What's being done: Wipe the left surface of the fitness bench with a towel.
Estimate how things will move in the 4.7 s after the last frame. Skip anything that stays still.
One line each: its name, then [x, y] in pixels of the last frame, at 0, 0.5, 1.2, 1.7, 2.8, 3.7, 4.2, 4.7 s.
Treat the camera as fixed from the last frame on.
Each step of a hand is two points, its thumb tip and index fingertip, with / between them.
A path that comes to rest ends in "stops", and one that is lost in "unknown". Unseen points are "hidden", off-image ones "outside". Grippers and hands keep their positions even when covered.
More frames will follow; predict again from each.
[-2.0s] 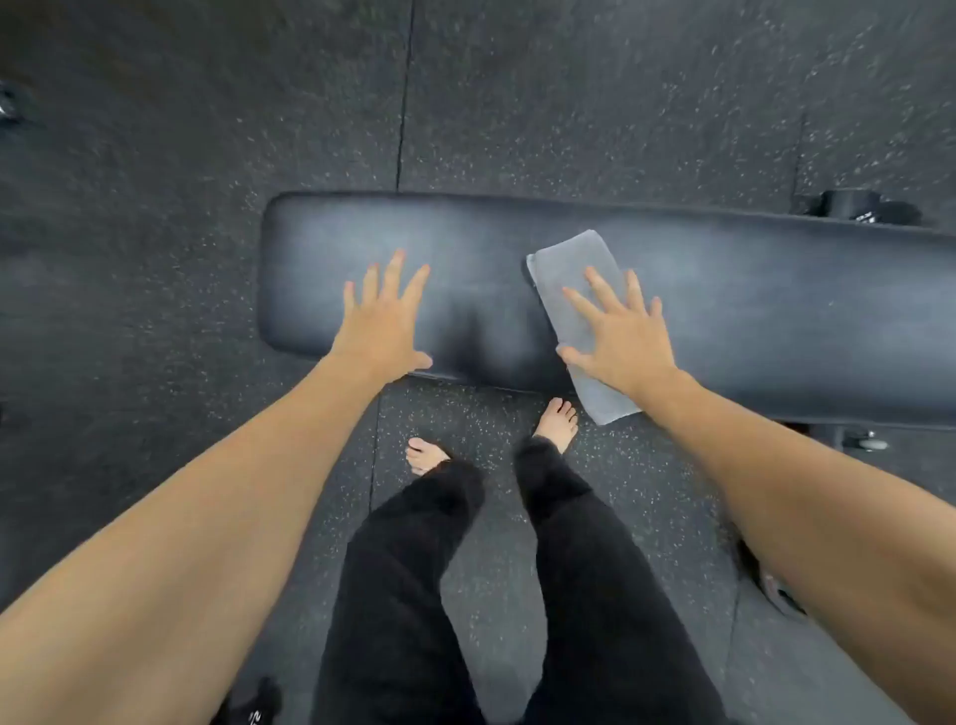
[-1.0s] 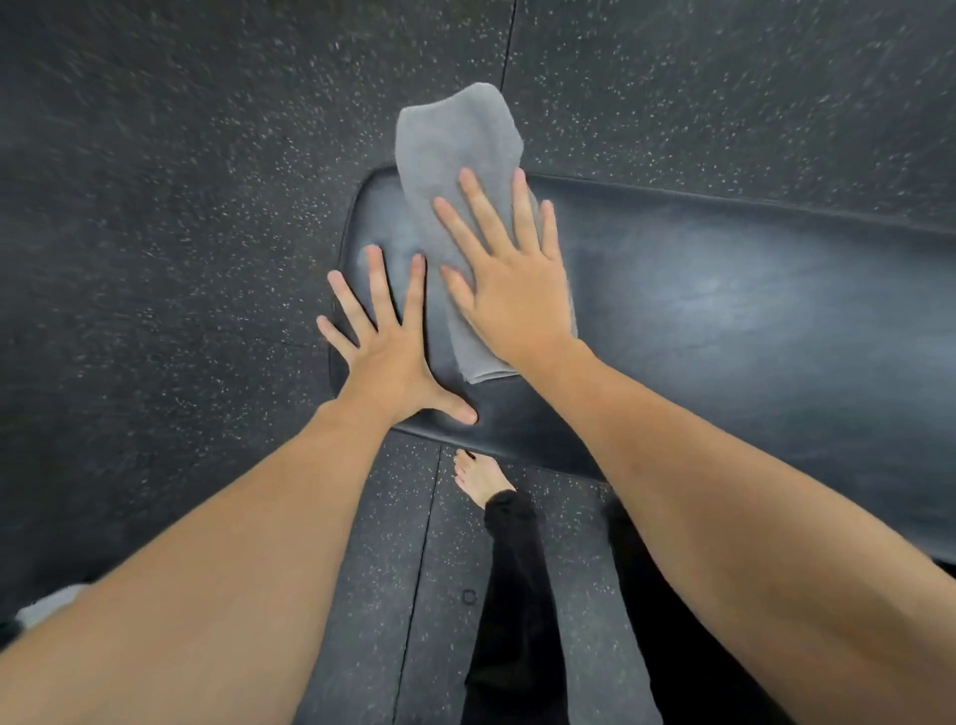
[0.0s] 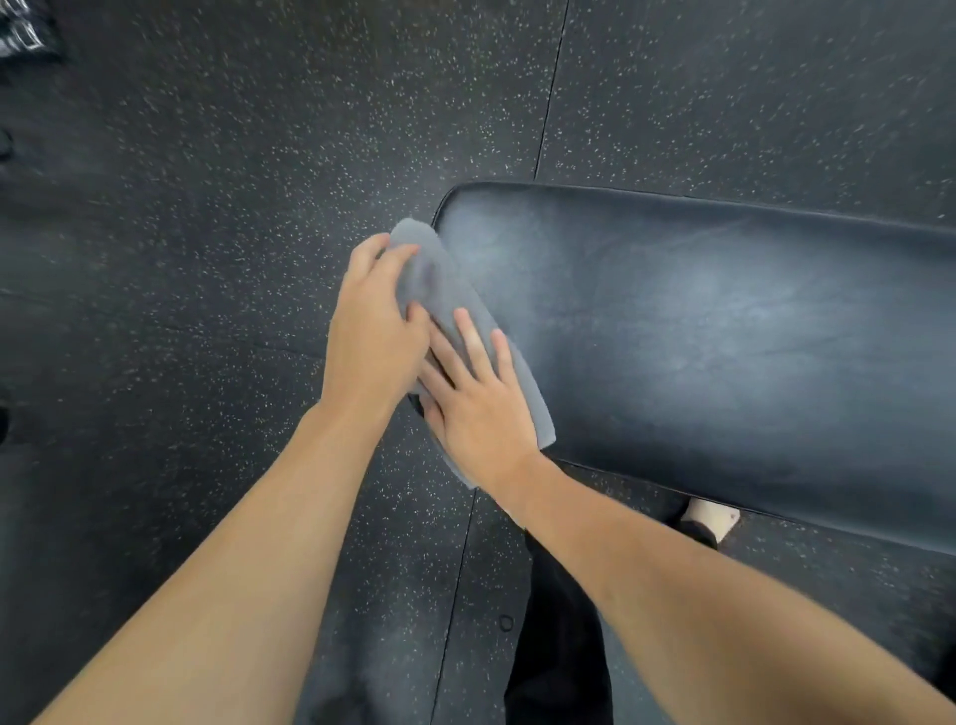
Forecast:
gray folded towel: [466, 351] [716, 384] [835, 268] [728, 417] [904, 284] outside outside outside
left hand: [405, 296]/[408, 240] [586, 405]/[565, 252] [604, 431]/[562, 249] [605, 429]/[563, 249] [901, 437]/[779, 284] [888, 444]/[790, 285] [890, 446]/[822, 282] [890, 436]/[873, 320]
right hand: [429, 392]/[418, 340] [689, 432]/[693, 377] [808, 238]/[816, 198] [696, 453]/[702, 401] [850, 299]/[864, 243] [932, 511]/outside outside outside

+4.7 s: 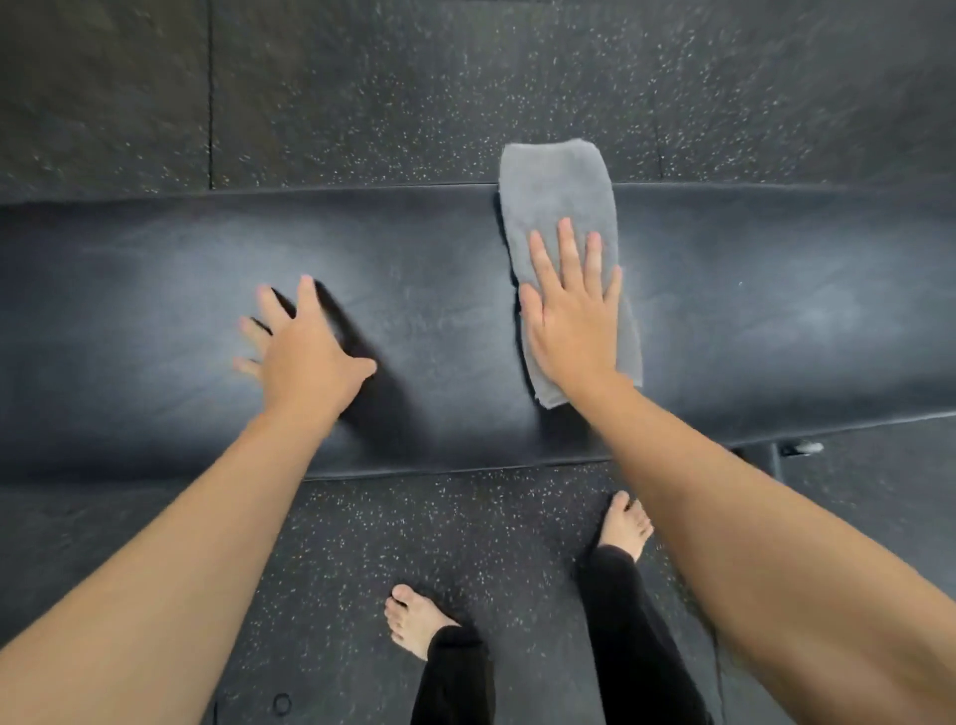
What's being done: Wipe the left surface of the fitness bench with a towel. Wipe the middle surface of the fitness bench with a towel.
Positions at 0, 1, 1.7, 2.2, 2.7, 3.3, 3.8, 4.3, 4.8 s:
gray folded towel: [568, 272] [701, 273] [746, 360] [783, 356] [776, 237] [871, 386] [773, 346] [734, 244] [903, 230]
left hand: [379, 373]/[315, 272] [572, 386]/[439, 268] [571, 393]/[447, 268] [689, 303]/[546, 248] [675, 312]/[538, 255] [678, 310]/[540, 252] [683, 309]/[541, 252] [686, 319]/[556, 252] [852, 337]/[741, 211]
right hand: [530, 284]/[541, 235] [678, 296]/[677, 247] [727, 392]/[731, 341] [759, 378]/[757, 334] [749, 216]/[744, 179] [853, 400]/[835, 391] [756, 380]/[754, 331] [703, 239]/[702, 192] [877, 206]/[865, 174]

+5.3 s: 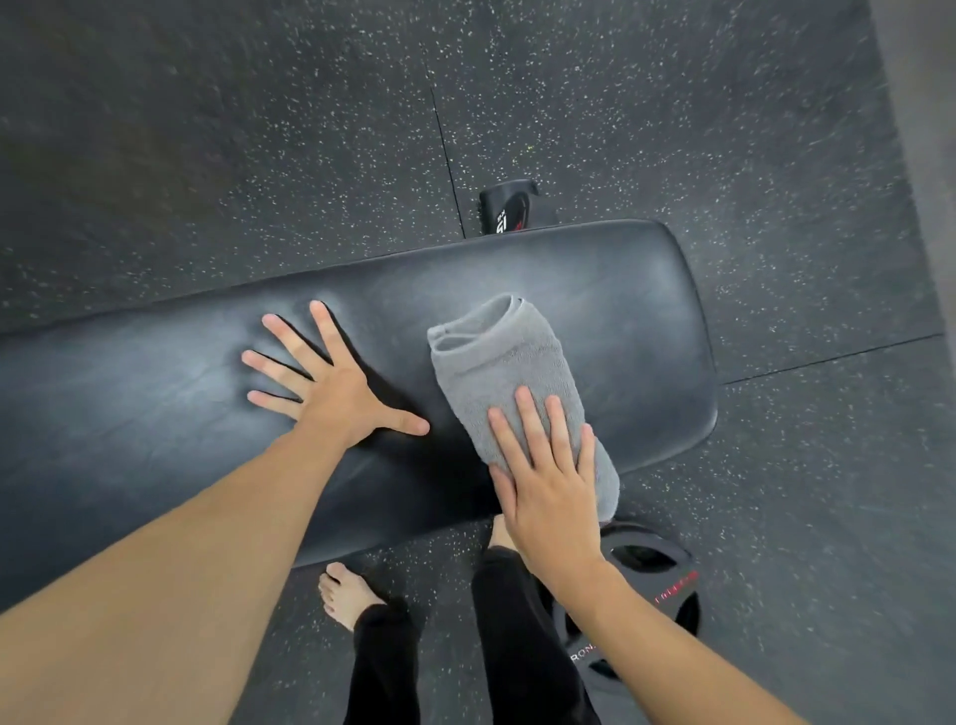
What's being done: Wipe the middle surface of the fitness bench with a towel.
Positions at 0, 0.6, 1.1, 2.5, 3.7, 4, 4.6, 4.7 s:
gray folded towel: [523, 407] [631, 335] [659, 280] [435, 279] [261, 311] [244, 311] [86, 343] [78, 344]
left hand: [444, 437]/[314, 306] [439, 438]/[322, 307] [439, 439]/[323, 302] [442, 427]/[305, 307] [150, 484]/[15, 374] [149, 481]/[9, 375] outside outside
right hand: [502, 462]/[505, 406] [593, 361]/[605, 313] [633, 258]/[646, 216] [383, 262]/[394, 262] [213, 278]/[241, 301] [211, 280]/[221, 308] [22, 346]/[65, 317] [8, 344]/[56, 312]

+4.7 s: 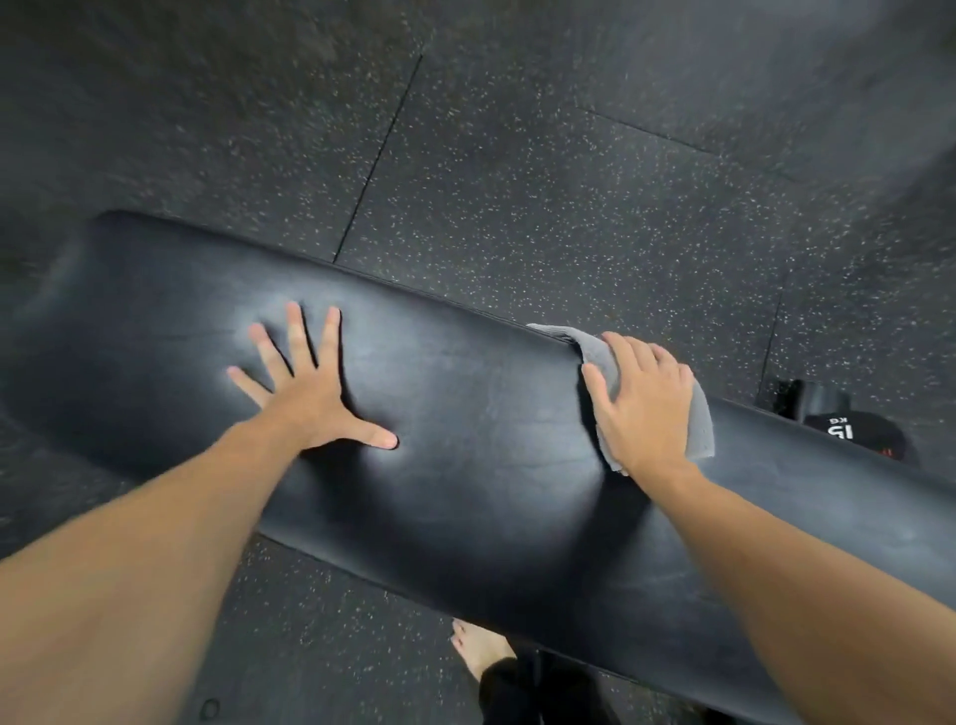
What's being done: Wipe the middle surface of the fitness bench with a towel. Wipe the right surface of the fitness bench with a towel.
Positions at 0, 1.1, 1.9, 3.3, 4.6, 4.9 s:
gray folded towel: [639, 395] [508, 344] [405, 320] [136, 251] [247, 451] [267, 458]
left hand: [405, 446]/[328, 307] [405, 441]/[329, 309] [223, 417]/[178, 270] [54, 342]/outside [43, 359]/[53, 322] [217, 404]/[212, 353]
right hand: [595, 365]/[608, 348] [497, 354]/[500, 323] [388, 283]/[411, 305] [75, 222]/[97, 214] [178, 511]/[237, 466] [219, 534]/[253, 423]

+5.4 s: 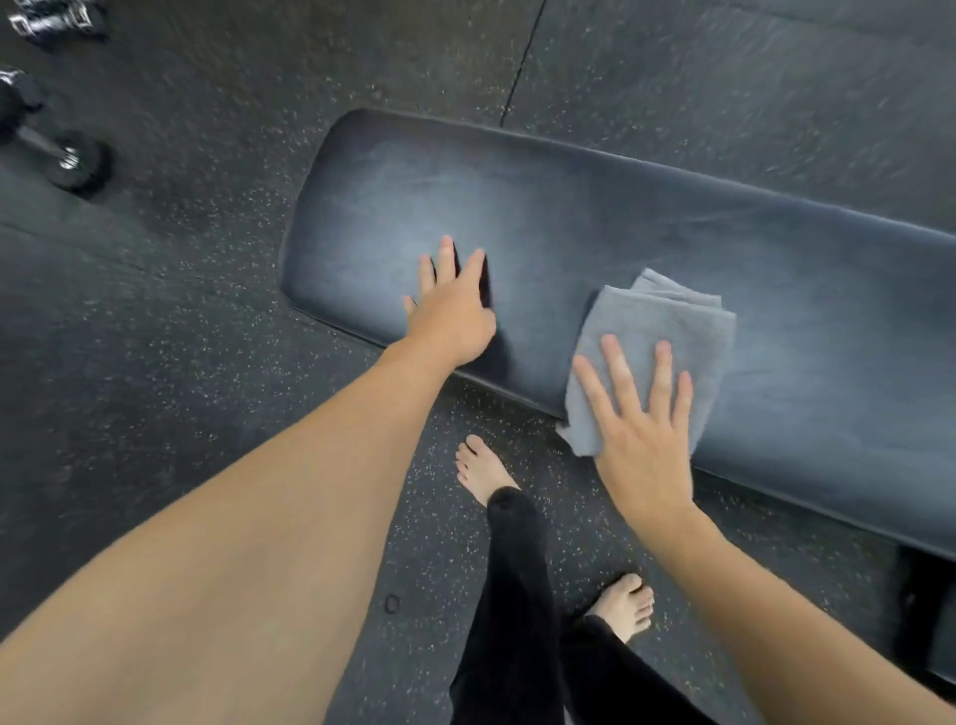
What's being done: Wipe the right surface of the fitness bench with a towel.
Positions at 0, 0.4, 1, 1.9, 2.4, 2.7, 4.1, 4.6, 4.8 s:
gray folded towel: [648, 366] [725, 389] [854, 437] outside outside outside outside outside outside
left hand: [479, 313]/[479, 247] [620, 410]/[550, 265] [626, 418]/[559, 270] [820, 482]/[724, 315] outside/[825, 337] [947, 496]/[832, 336] outside outside outside
right hand: [617, 428]/[590, 355] [649, 456]/[647, 360] [779, 513]/[780, 409] [944, 549]/[916, 535] outside outside outside outside outside

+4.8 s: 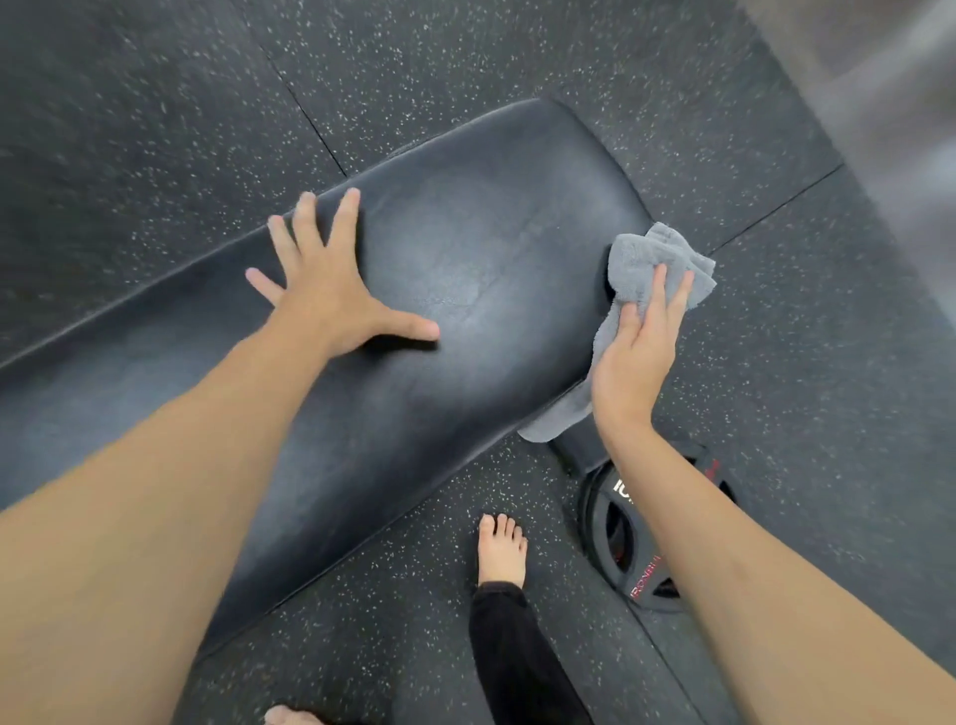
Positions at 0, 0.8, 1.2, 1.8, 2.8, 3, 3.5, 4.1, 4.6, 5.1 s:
gray folded towel: [632, 314] [598, 175] [563, 289] [488, 340] [308, 338] [193, 415] [187, 533] outside outside outside
left hand: [450, 350]/[362, 198] [465, 364]/[372, 201] [462, 368]/[374, 197] [307, 474]/[203, 354] [138, 621]/outside [138, 630]/outside outside outside outside outside
right hand: [636, 303]/[659, 265] [561, 105]/[538, 83] [507, 281]/[517, 231] [455, 330]/[447, 278] [252, 320]/[251, 261] [124, 416]/[122, 349] [149, 543]/[137, 478] outside outside outside

